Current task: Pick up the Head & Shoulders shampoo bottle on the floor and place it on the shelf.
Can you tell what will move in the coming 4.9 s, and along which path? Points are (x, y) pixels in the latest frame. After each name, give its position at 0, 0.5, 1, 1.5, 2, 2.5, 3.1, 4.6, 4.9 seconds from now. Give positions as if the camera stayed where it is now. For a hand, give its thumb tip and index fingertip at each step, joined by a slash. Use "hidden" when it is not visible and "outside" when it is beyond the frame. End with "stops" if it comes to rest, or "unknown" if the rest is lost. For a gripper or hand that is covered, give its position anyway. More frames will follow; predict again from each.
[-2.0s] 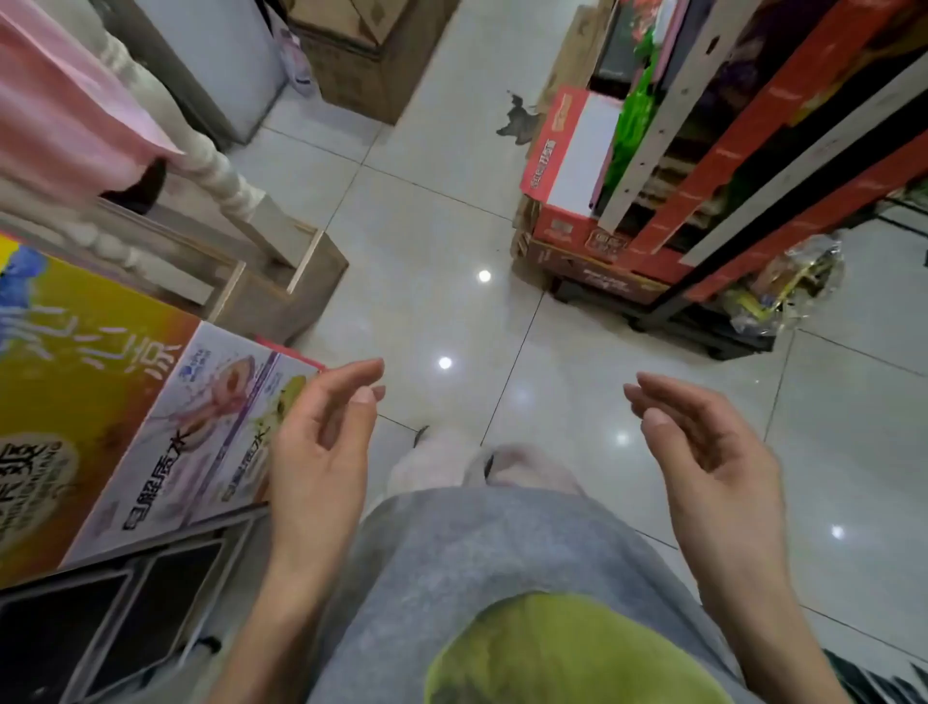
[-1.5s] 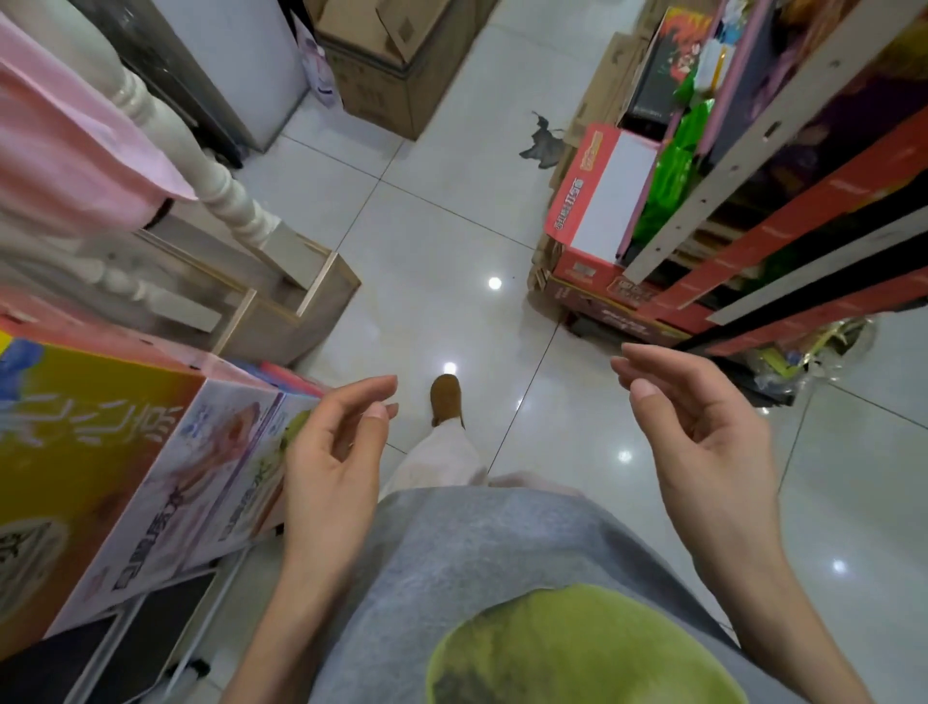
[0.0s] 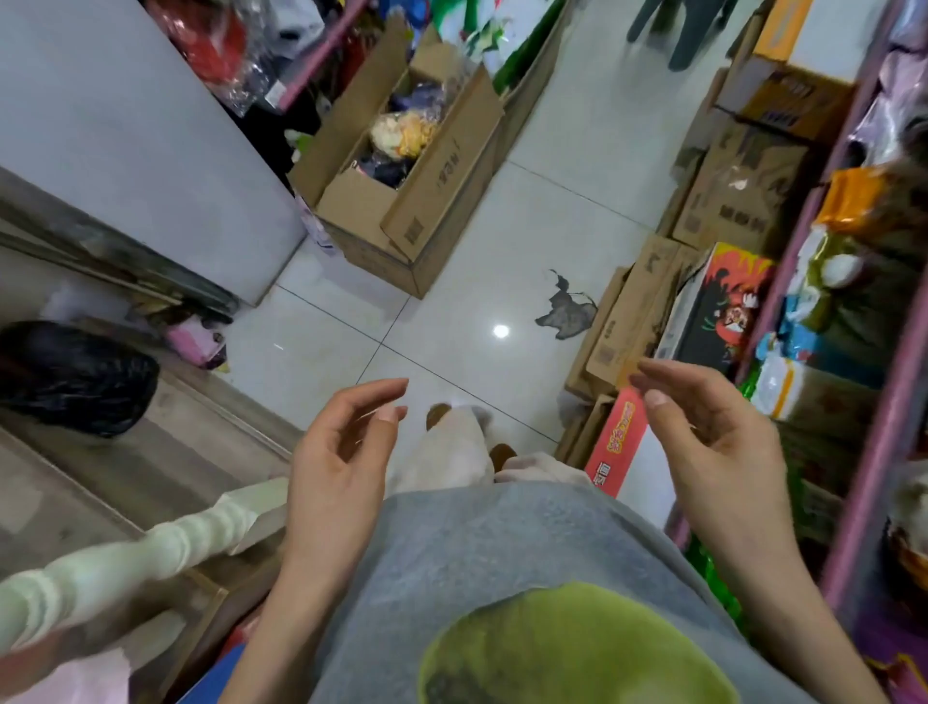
left hand: (387, 409)/(404, 384) (362, 107)/(381, 89) outside outside outside outside outside outside outside
right hand: (648, 394)/(637, 365) (587, 134)/(573, 102) (616, 33)/(607, 4) outside outside outside outside outside outside

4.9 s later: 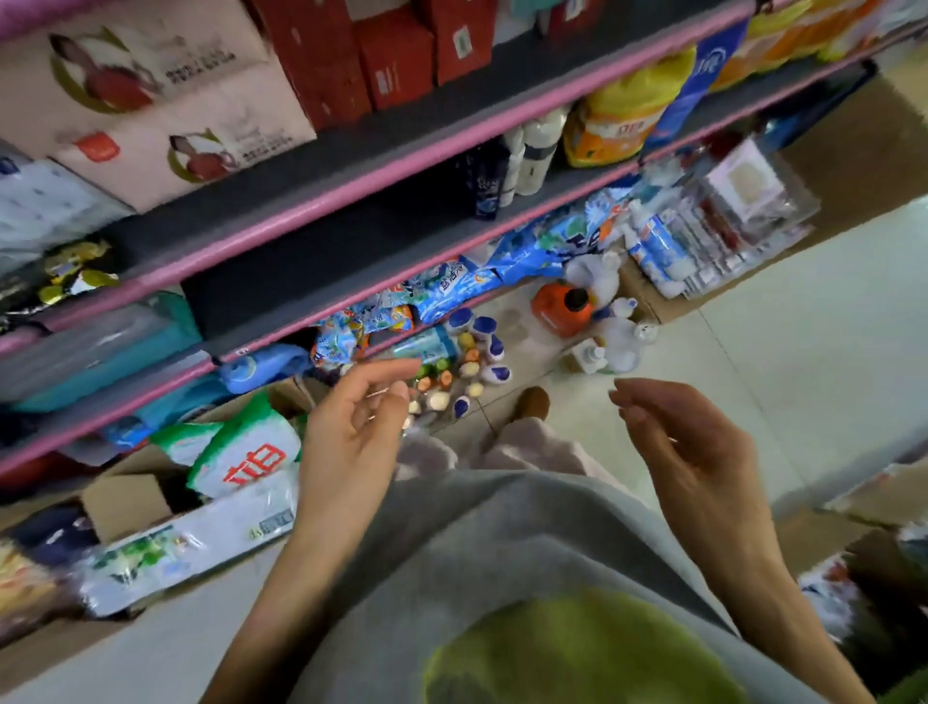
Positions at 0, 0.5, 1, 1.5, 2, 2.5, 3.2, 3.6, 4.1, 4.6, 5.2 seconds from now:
Head & Shoulders pump bottle with pink flower: (460, 408) (460, 408) (460, 408) (461, 407) (460, 415) (468, 423) (473, 413) (469, 405) (430, 369) (350, 331) (204, 259)
Head & Shoulders pump bottle with lemon label: (496, 375) (496, 375) (496, 375) (491, 376) (501, 384) (507, 390) stops
left hand: (402, 387)/(422, 368) (403, 422)/(410, 398) (425, 435)/(427, 416) (462, 413)/(452, 399) (464, 414)/(458, 402) (472, 414)/(465, 404) (453, 390)/(458, 386) (440, 378)/(449, 374) (449, 392)/(441, 377) (379, 350)/(344, 342) (261, 271)/(211, 279)
right hand: (630, 412)/(610, 391) (547, 357)/(526, 344) (473, 364)/(463, 362) (490, 374)/(491, 364) (507, 382)/(505, 374) (493, 414)/(478, 393) (469, 418)/(465, 405) (462, 407)/(454, 393) (424, 352)/(420, 346) (342, 342)/(338, 333) (210, 285)/(195, 248)

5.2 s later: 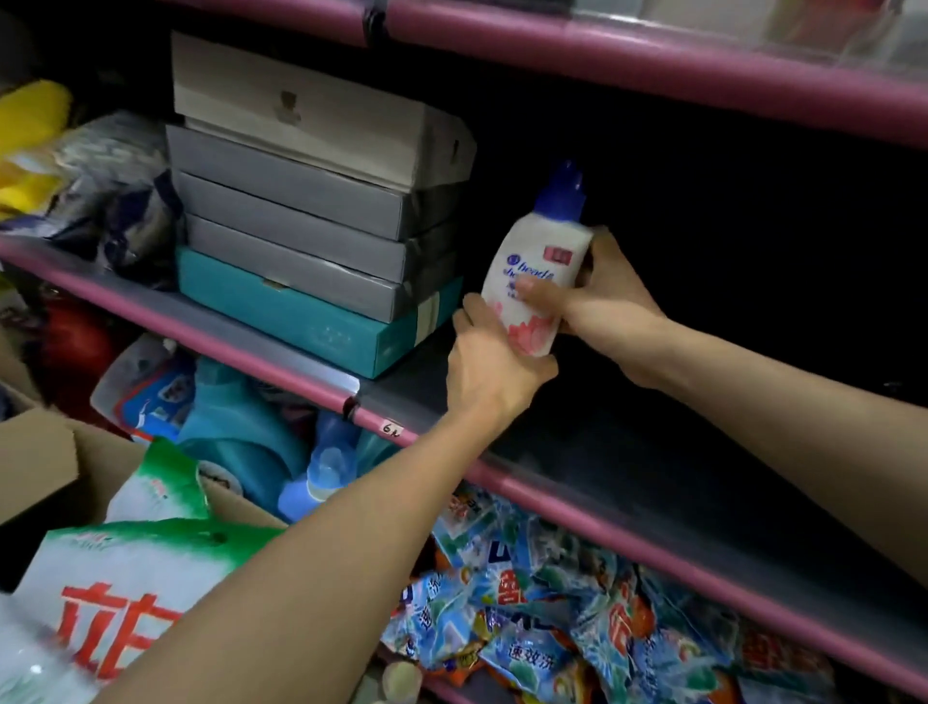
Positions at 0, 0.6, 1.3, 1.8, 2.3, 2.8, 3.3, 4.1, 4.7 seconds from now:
Head & Shoulders pump bottle with pink flower: (534, 269) (512, 274) (511, 261) (512, 260) (512, 260) (508, 269) stops
left hand: (553, 359)/(493, 314) (530, 332)/(479, 299) (527, 317)/(478, 280) (527, 310)/(479, 275) (525, 315)/(474, 279) (572, 336)/(561, 313) outside outside outside
right hand: (513, 280)/(550, 242) (525, 184)/(534, 167) (526, 177)/(534, 165) (527, 177)/(536, 163) (528, 176)/(539, 160) (575, 252)/(574, 245) outside outside outside

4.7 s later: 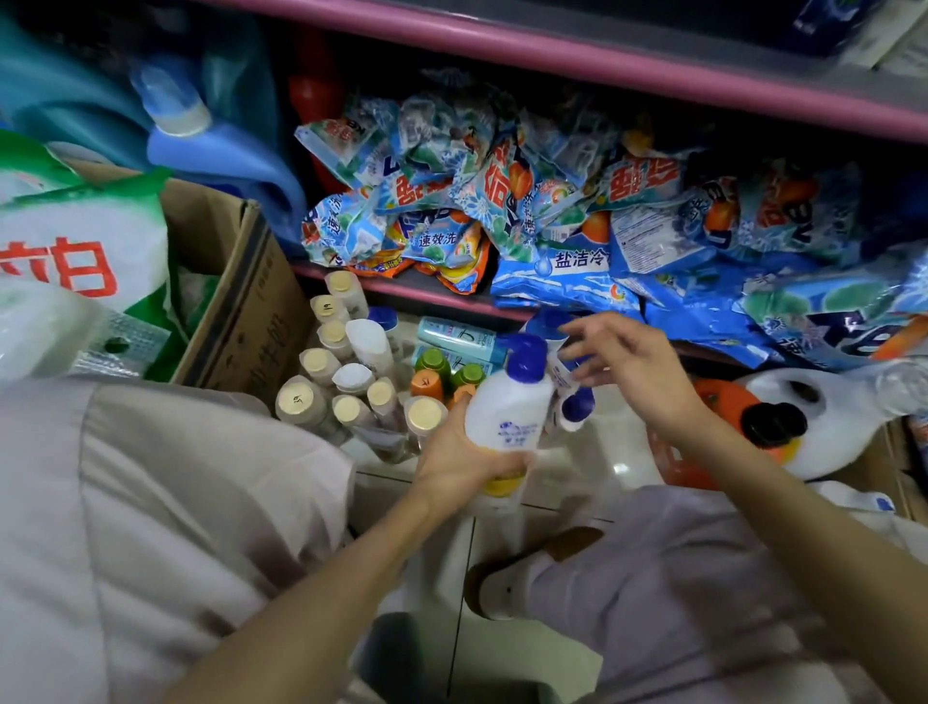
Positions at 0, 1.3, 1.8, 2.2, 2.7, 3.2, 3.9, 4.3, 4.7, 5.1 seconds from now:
Head & Shoulders pump bottle with lemon label: (508, 418) outside outside outside outside outside outside outside outside outside
Head & Shoulders pump bottle with pink flower: (573, 411) (796, 13) outside outside outside outside stops
left hand: (540, 460)/(503, 400) (372, 4)/outside outside outside outside outside outside outside outside outside
right hand: (586, 325)/(562, 332) outside outside/(582, 11) outside unknown

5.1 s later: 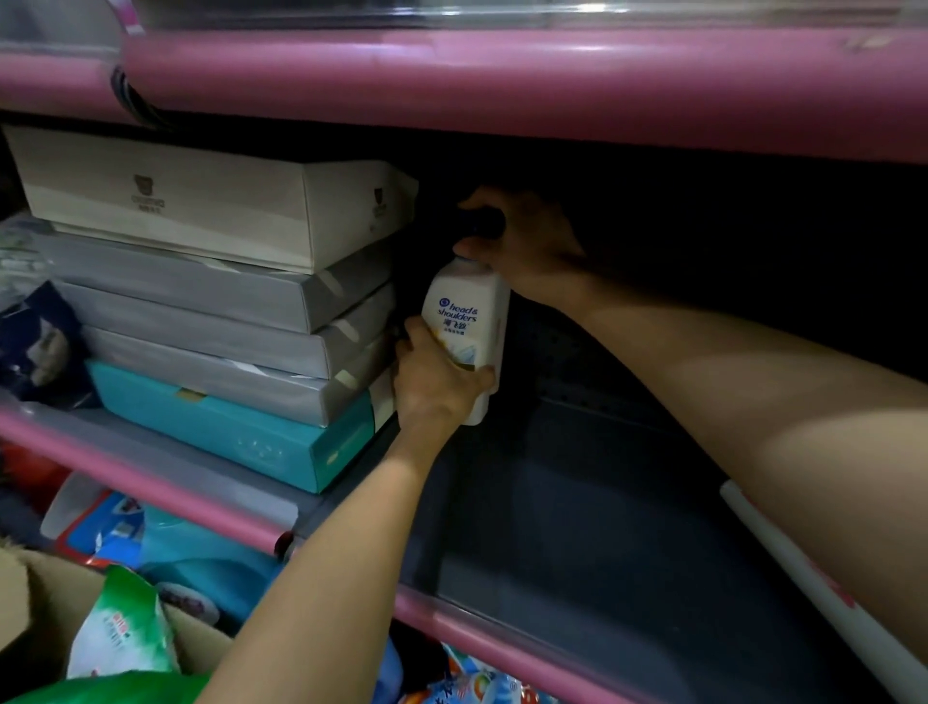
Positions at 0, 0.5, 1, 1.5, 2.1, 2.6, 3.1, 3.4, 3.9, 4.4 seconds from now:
Head & Shoulders pump bottle with lemon label: (464, 327) (468, 327) (474, 345) stops
Head & Shoulders pump bottle with pink flower: (819, 592) (819, 592) (863, 585) outside outside hidden hidden hidden (693, 683) (485, 386)
left hand: (495, 374)/(430, 328) (503, 393)/(462, 370) outside outside unknown
right hand: (455, 242)/(460, 201) (543, 311)/(558, 243) (876, 703)/(909, 590) outside unknown

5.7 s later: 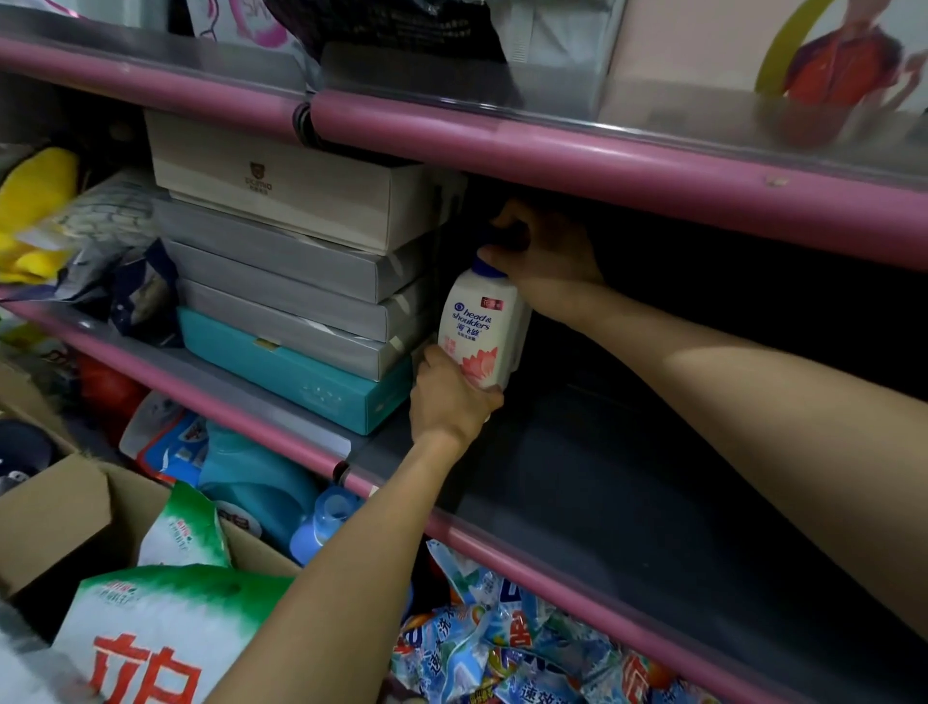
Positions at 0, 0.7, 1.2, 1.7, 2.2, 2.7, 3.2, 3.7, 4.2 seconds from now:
Head & Shoulders pump bottle with pink flower: (481, 327) (477, 325) (469, 361) stops
left hand: (504, 390)/(451, 354) (499, 386)/(447, 354) (482, 503)/(480, 498) outside outside outside outside outside outside
right hand: (484, 243)/(496, 223) (481, 238)/(494, 215) (500, 463)/(504, 419) outside outside outside outside outside outside

